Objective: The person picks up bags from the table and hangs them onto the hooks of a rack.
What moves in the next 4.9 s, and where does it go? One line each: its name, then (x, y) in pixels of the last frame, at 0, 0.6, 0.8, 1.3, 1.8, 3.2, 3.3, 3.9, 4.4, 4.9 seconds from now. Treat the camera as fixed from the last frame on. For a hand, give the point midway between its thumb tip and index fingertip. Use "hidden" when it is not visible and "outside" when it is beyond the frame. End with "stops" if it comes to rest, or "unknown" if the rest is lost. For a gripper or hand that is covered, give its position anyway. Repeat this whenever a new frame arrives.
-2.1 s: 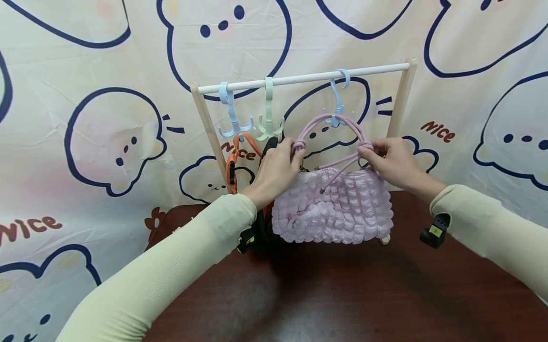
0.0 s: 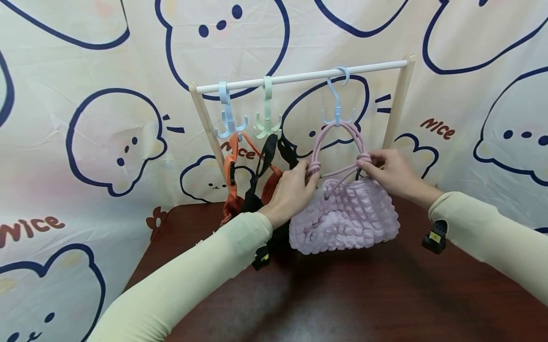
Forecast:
pink quilted handbag: (344, 216) (345, 215) (344, 213) (342, 212) (340, 212) (338, 208) (338, 208) (336, 206) (335, 203) (335, 199)
right hand: (354, 165) (351, 165) (350, 166) (348, 166) (346, 164) (343, 161) (343, 160) (344, 156) stops

